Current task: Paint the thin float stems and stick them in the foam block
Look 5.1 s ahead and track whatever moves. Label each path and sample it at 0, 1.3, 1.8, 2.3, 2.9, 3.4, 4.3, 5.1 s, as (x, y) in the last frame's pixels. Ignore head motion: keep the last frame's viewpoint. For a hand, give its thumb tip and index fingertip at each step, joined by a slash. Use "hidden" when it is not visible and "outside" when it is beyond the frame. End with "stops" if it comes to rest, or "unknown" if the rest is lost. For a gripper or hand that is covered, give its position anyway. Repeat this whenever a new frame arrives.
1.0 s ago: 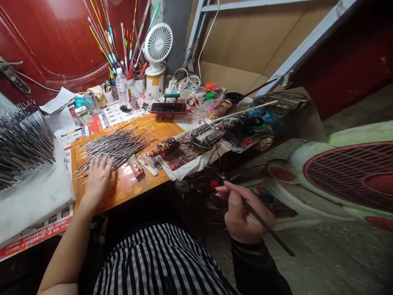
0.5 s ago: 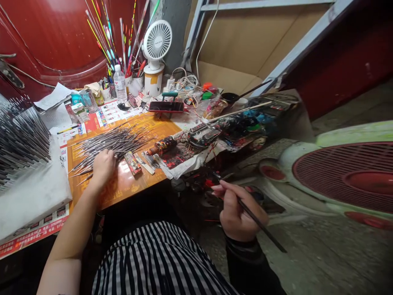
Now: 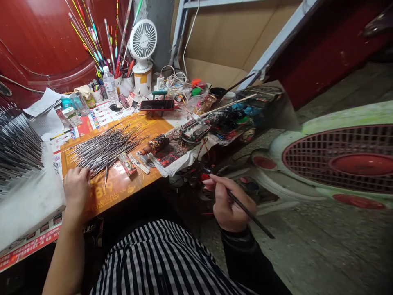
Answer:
thin dark paintbrush: (238, 202) (279, 116) (284, 120) (274, 130) (229, 182) (162, 197) (118, 209) (116, 208)
thin dark float stem: hidden hidden hidden (107, 167) (108, 174) (107, 174) (110, 177) (109, 178)
right hand: (217, 184)/(209, 176) (260, 110)/(250, 114) (270, 110)/(257, 116) (260, 120)/(251, 122) (217, 170)/(208, 163) (156, 192)/(149, 187) (119, 209)/(109, 202) (117, 209)/(106, 202)

